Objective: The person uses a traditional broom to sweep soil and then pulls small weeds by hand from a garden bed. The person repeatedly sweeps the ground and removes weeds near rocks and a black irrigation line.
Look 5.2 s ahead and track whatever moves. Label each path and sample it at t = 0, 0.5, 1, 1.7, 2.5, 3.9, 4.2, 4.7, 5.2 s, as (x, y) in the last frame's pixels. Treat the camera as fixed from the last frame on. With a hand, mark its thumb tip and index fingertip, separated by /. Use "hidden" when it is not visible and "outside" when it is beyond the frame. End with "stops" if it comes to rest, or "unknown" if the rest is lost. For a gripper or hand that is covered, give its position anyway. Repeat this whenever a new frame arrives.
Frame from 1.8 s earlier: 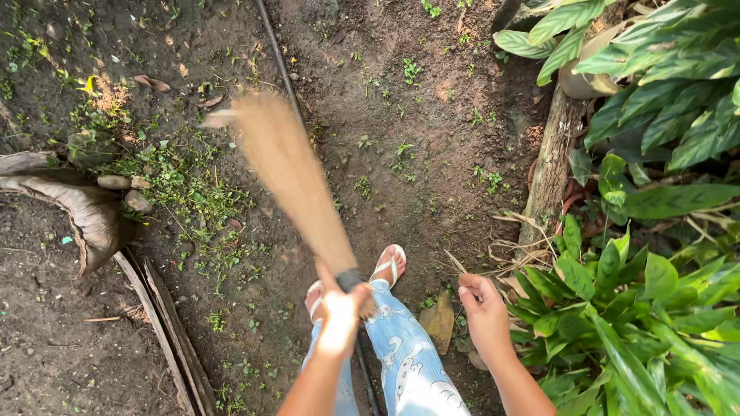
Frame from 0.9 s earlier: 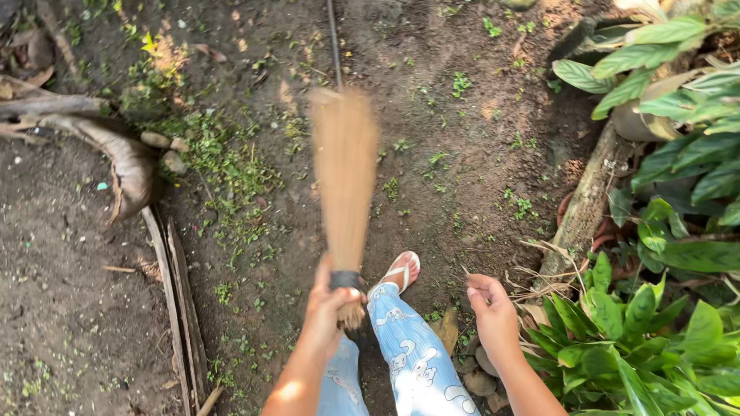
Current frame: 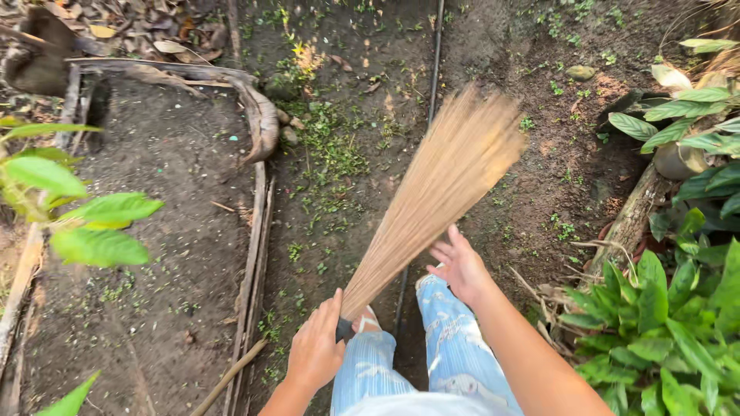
stick broom: (425, 202) (447, 239) (423, 265) (400, 312) (328, 333) (454, 266) (475, 259) (470, 271) (468, 276)
dry leaf with long thin stem: hidden hidden hidden (518, 227) (465, 243) (408, 230) stops
left hand: (335, 341)/(334, 289) (358, 350)/(340, 289) (337, 367)/(342, 327) outside/(310, 387) (337, 396)/(318, 381) (454, 290)/(445, 282) (458, 294)/(453, 280) (455, 295)/(449, 281) (453, 303)/(443, 286)
right hand: (455, 230)/(447, 233) (435, 266)/(429, 259) (519, 325)/(514, 310) (547, 298)/(548, 284) (523, 307)/(527, 281) (489, 378)/(491, 372) (493, 356)/(496, 353) (504, 356)/(508, 355) (473, 315)/(476, 311)

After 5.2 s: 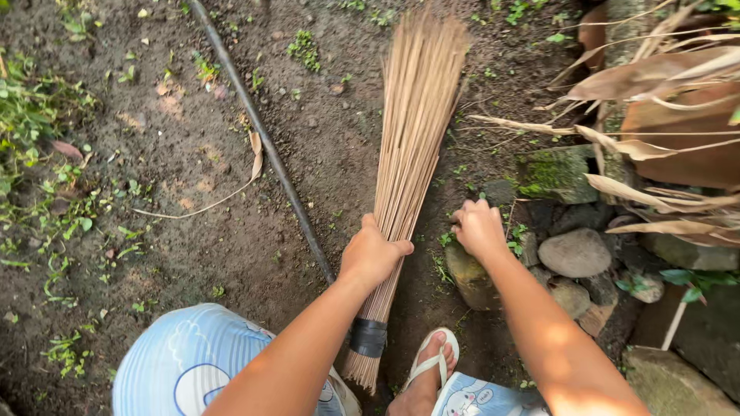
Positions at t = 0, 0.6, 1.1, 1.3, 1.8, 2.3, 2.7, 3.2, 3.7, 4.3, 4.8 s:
right hand: (452, 231)/(454, 221) (463, 232)/(462, 229) (446, 239)/(467, 228) (456, 234)/(465, 228) (439, 251)/(455, 232) (436, 237)/(443, 232) (419, 241)/(429, 230) (429, 225)/(436, 220) (481, 198)/(495, 205) (478, 192)/(488, 187) (470, 185)/(474, 184)

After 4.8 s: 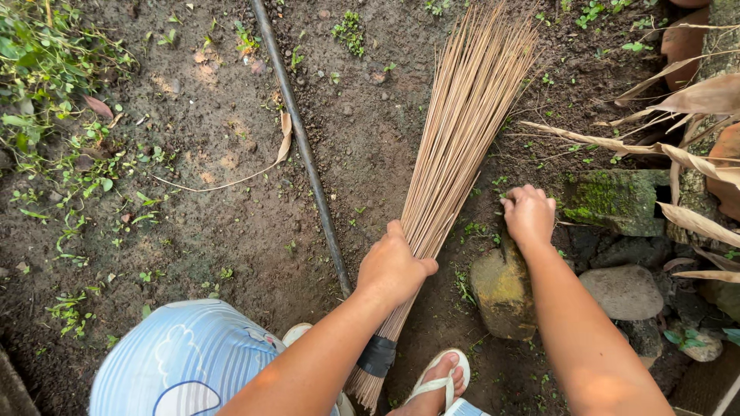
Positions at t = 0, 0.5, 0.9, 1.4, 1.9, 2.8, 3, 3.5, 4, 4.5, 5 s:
right hand: (503, 201)/(508, 201) (495, 186)/(507, 175) (490, 195)/(494, 196) (467, 200)/(477, 187) (467, 206)/(477, 187) (460, 238)/(476, 207) (472, 231)/(483, 215) (478, 207)/(479, 196) (475, 230)/(496, 221) (458, 226)/(475, 226) (460, 227)/(466, 221)

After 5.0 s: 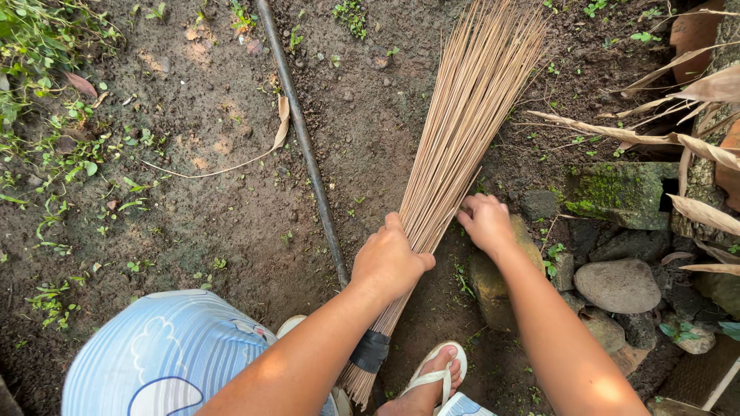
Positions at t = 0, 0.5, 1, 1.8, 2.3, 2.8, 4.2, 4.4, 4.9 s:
stick broom: (444, 176) (442, 173) (441, 173) (443, 174) (437, 175) (442, 179) (538, 342) (468, 344) (495, 314)
left hand: (430, 262)/(394, 227) (429, 259)/(393, 227) (428, 261)/(393, 228) (433, 262)/(395, 228) (427, 263)/(390, 227) (431, 267)/(393, 232) outside outside/(434, 375) outside/(467, 352)
right hand: (459, 215)/(464, 210) (456, 284)/(465, 257) (462, 263)/(466, 258) (467, 270)/(466, 267) (464, 245)/(470, 242) (460, 220)/(468, 220) outside outside outside

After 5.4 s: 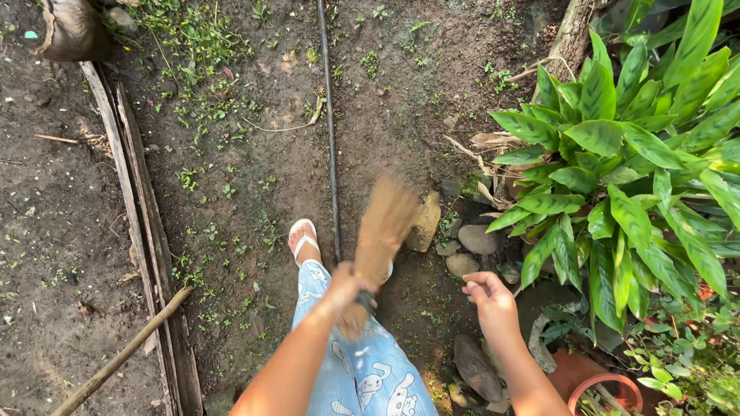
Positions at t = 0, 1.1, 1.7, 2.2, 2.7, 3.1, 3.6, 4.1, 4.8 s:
stick broom: (377, 248) (394, 198) (397, 115) (307, 27) (384, 7) outside (212, 75) (296, 181) (292, 292)
left hand: (372, 286)/(363, 269) (374, 206)/(378, 209) (386, 158)/(375, 142) (365, 109)/(324, 88) (369, 29)/(370, 35) (336, 76)/(314, 51) (251, 121)/(240, 105) (325, 151)/(332, 145) (317, 253)/(320, 244)
right hand: (470, 284)/(466, 280) (469, 257)/(476, 241) (429, 175)/(420, 185) (451, 136)/(449, 131) (458, 78)/(452, 100) (426, 65)/(420, 69) (384, 103)/(381, 104) (379, 136)/(372, 120) (363, 180)/(354, 174)

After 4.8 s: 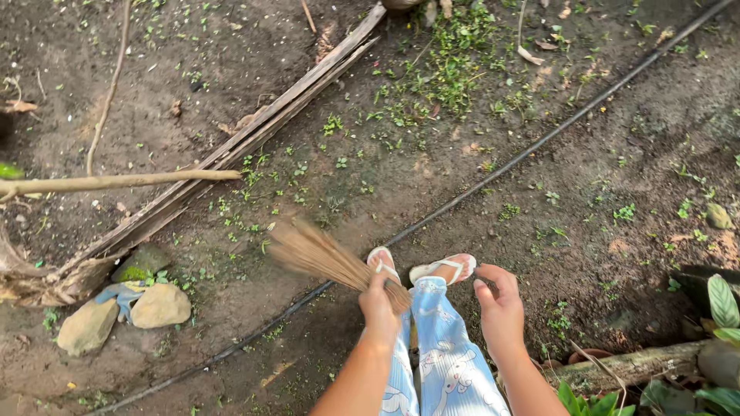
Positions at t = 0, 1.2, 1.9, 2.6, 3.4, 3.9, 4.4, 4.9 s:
stick broom: (335, 263) (265, 287) (293, 304) (419, 166) (424, 161) (406, 158) stops
left hand: (382, 267)/(386, 264) (331, 292)/(335, 296) (354, 302)/(359, 308) (381, 284)/(357, 254) (330, 200)/(333, 199) (338, 201)/(333, 208) (338, 206)/(337, 211) (322, 208)/(322, 212)
right hand: (479, 284)/(477, 273) (417, 267)/(413, 256) (428, 264)/(423, 254) (399, 229)/(397, 227) (391, 210)/(406, 199) (379, 213)/(388, 208) stops

